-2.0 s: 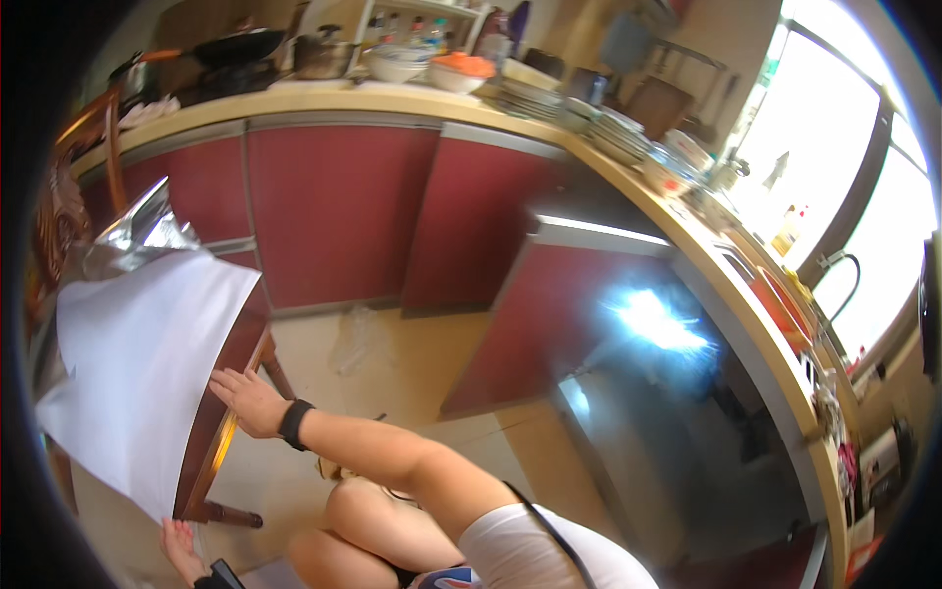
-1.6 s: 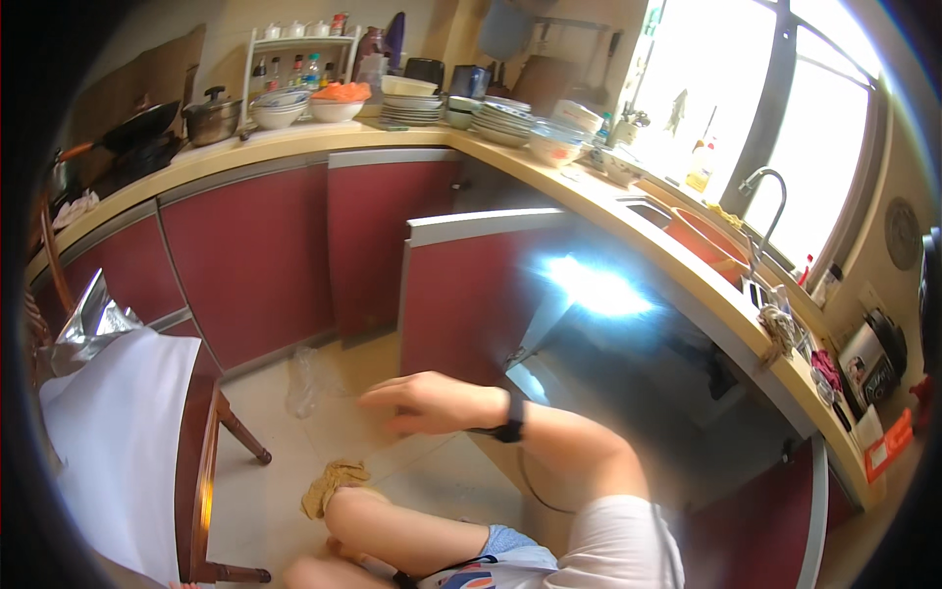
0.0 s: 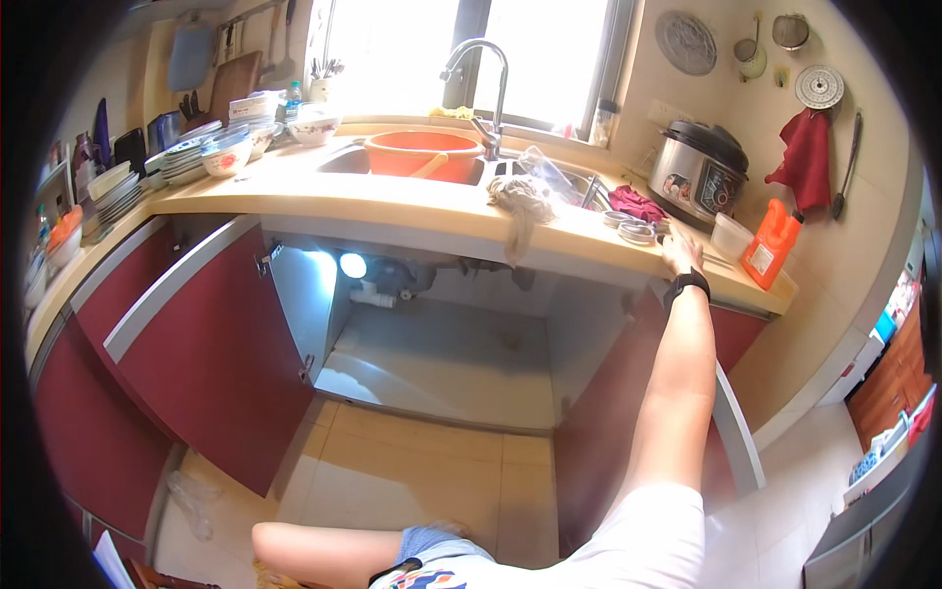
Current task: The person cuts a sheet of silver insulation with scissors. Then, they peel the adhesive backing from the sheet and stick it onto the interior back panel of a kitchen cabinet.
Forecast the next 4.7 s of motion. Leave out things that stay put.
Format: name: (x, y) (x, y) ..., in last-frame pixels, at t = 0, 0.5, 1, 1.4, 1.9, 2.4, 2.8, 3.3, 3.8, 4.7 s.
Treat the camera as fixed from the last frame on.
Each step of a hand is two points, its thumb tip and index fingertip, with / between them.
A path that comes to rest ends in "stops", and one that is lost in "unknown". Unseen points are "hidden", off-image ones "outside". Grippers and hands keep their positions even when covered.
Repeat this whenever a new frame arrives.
black-handled kitchen knife: hidden hidden hidden (127, 484) (136, 503) (138, 504) (134, 505) (133, 509) (127, 505) (116, 496)

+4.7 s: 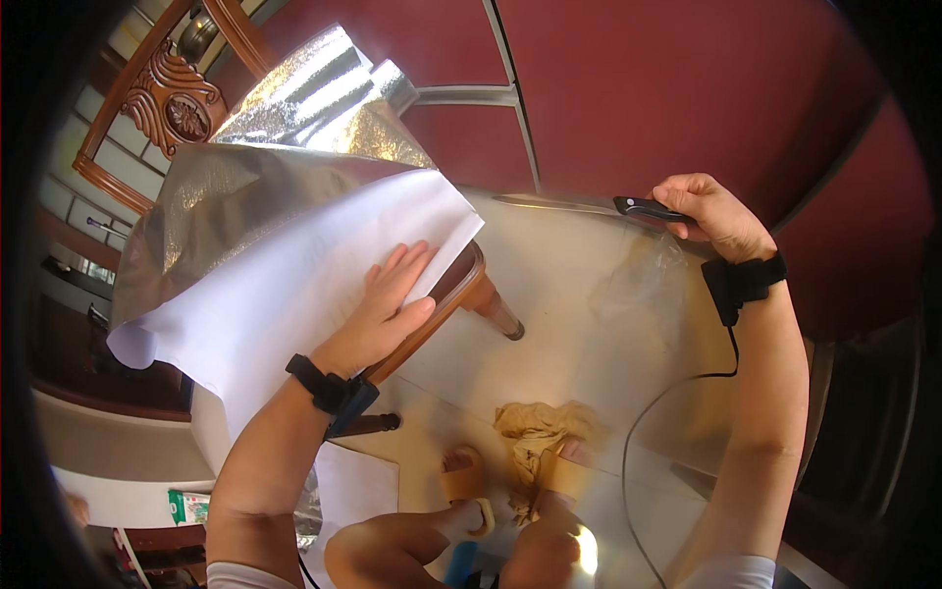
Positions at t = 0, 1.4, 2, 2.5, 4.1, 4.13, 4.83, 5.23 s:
black-handled kitchen knife: (596, 206) (556, 204) (555, 204) (552, 205) (538, 253) (540, 253) (538, 268) (527, 290)
silver foil sheet with white backing: (280, 265) (294, 237) (295, 238) (294, 240) (287, 265) stops
left hand: (428, 299)/(430, 250) (433, 288)/(456, 226) (433, 291)/(450, 227) (430, 292)/(453, 223) (401, 290)/(430, 259) (400, 290)/(430, 260) (408, 285)/(438, 254) (410, 286)/(437, 254)
right hand: (655, 188)/(659, 211) (607, 184)/(623, 211) (606, 184)/(620, 211) (603, 186)/(615, 210) (584, 248)/(587, 235) (585, 249)/(587, 235) (574, 256)/(585, 247) (576, 276)/(572, 263)

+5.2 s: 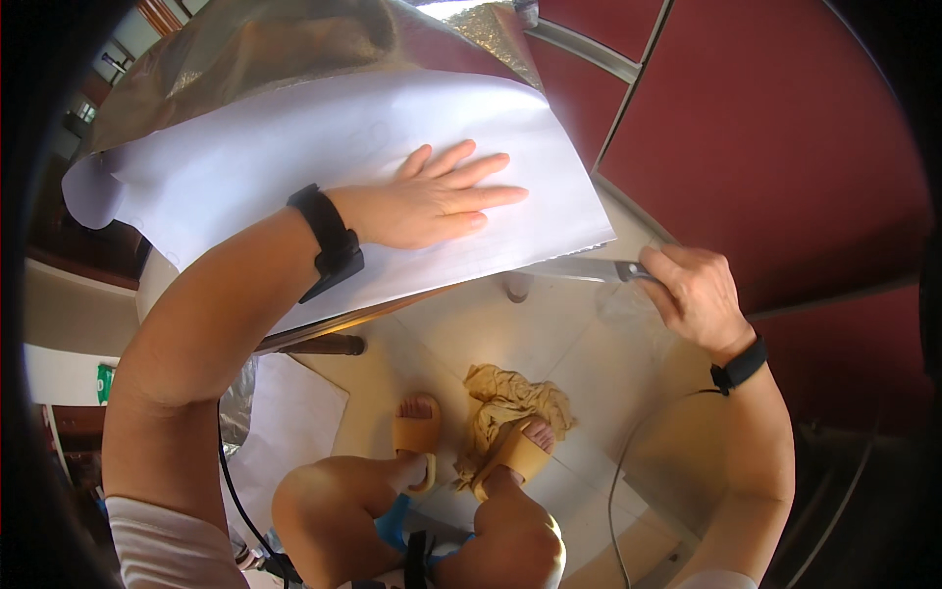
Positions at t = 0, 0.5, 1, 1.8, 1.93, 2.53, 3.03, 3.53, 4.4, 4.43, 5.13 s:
black-handled kitchen knife: (596, 269) (549, 285) (474, 303) (419, 316) (423, 315) (418, 324) (372, 334) (305, 338) (285, 353) stops
silver foil sheet with white backing: (324, 140) (318, 146) (318, 146) (293, 154) (296, 160) (281, 167) (279, 169) (277, 165) (263, 172) stops
left hand: (472, 214)/(510, 192) (482, 215)/(517, 194) (488, 214)/(524, 195) (389, 204)/(427, 180) (297, 257)/(330, 229) (279, 271)/(310, 241) (278, 271)/(313, 242) (286, 267)/(321, 240) (253, 285)/(275, 257) (250, 289)/(272, 261) (245, 299)/(264, 272)
right hand: (649, 277)/(653, 264) (597, 293)/(606, 284) (542, 320)/(541, 311) (473, 332)/(468, 324) (474, 330)/(472, 323) (459, 335)/(461, 322) (414, 345)/(416, 340) (346, 347)/(350, 345) (325, 366)/(321, 360) (323, 364)/(319, 358) (314, 369)/(318, 355)

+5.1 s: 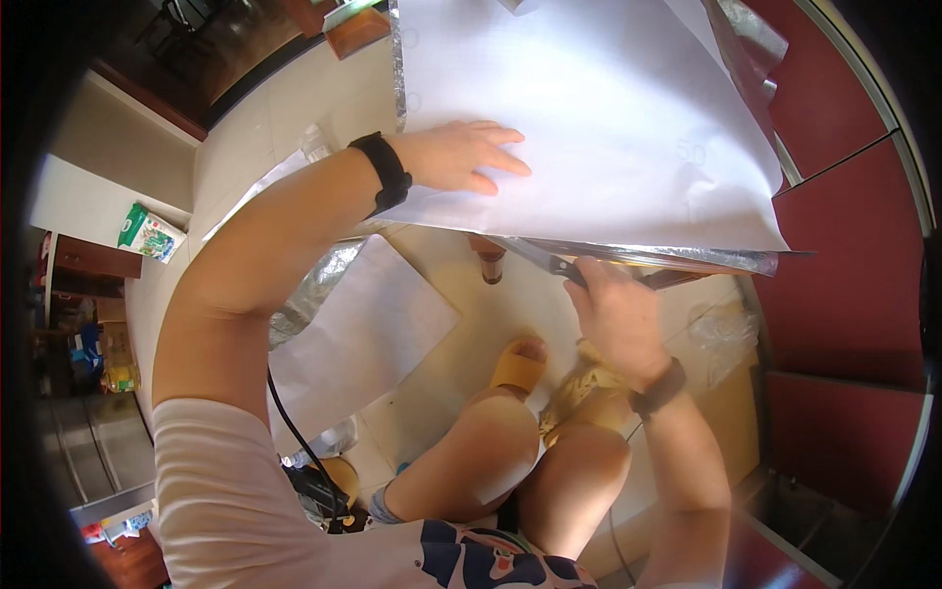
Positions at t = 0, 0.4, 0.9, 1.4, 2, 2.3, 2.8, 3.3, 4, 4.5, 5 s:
black-handled kitchen knife: (539, 258) (510, 248) (512, 244) (492, 245) (460, 255) (448, 248) (437, 256) (396, 300) (621, 342) (617, 363) (613, 389)
silver foil sheet with white backing: (581, 96) (577, 98) (568, 94) (571, 97) hidden hidden hidden (587, 104) (605, 81) (599, 214) (576, 290)
right hand: (574, 282)/(588, 272) (541, 270)/(552, 261) (546, 267)/(556, 258) (530, 270)/(541, 266) (500, 275)/(503, 272) (480, 273)/(491, 264) (472, 281)/(482, 271) (446, 320)/(451, 313) (625, 361)/(635, 362) (686, 393)/(718, 362) (614, 437)/(642, 404)

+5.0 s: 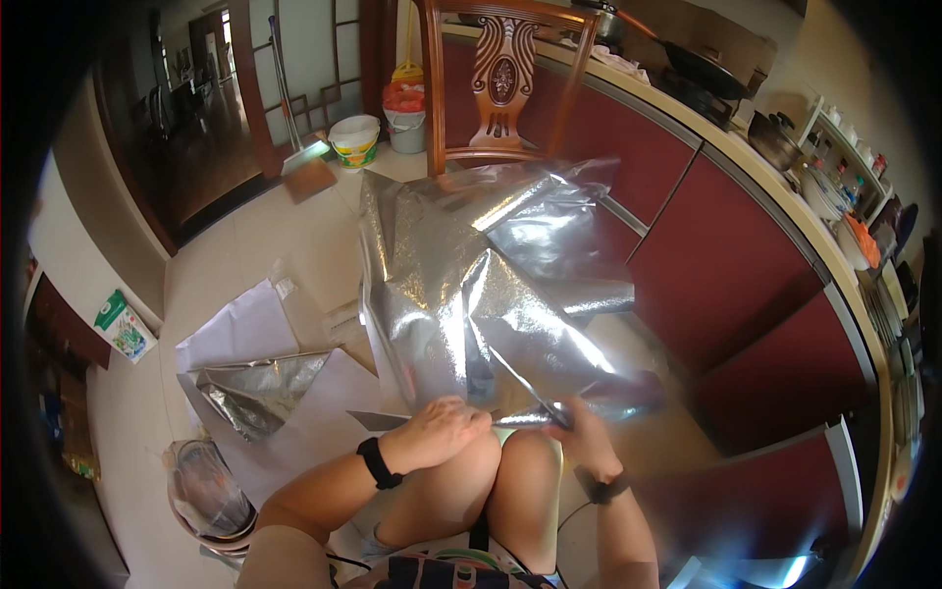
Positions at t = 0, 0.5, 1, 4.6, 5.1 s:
silver foil sheet with white backing: (486, 324) (483, 310) (585, 325) hidden hidden
left hand: (480, 427)/(476, 425) (318, 312)/(319, 311) (394, 303)/(400, 305) unknown
right hand: (545, 425)/(557, 398) (632, 351)/(642, 347) (898, 291)/(900, 273) unknown

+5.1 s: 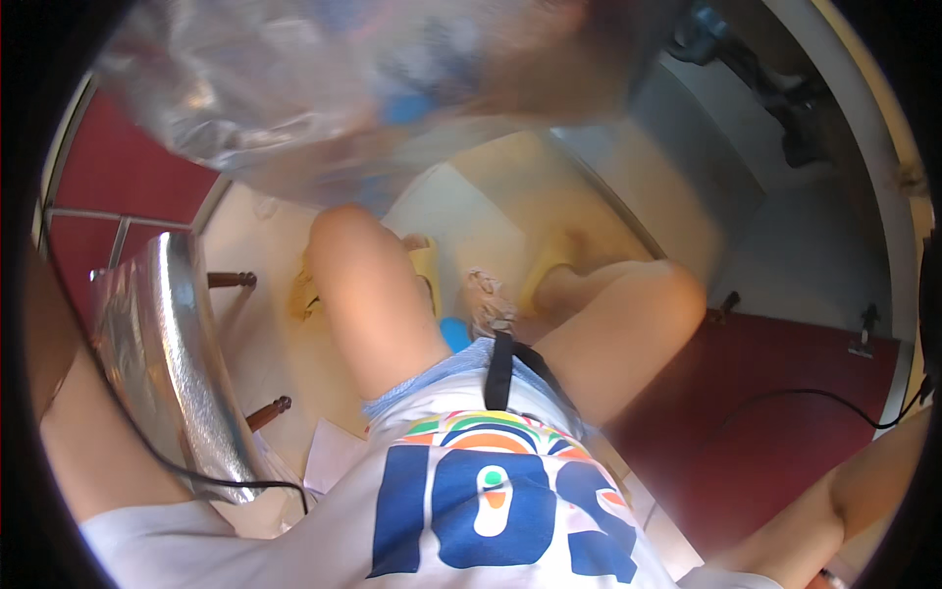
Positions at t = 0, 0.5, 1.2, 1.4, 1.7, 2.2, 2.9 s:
silver foil sheet with white backing: hidden (242, 147) (272, 235) (328, 226) (398, 269) (567, 77) (601, 135)

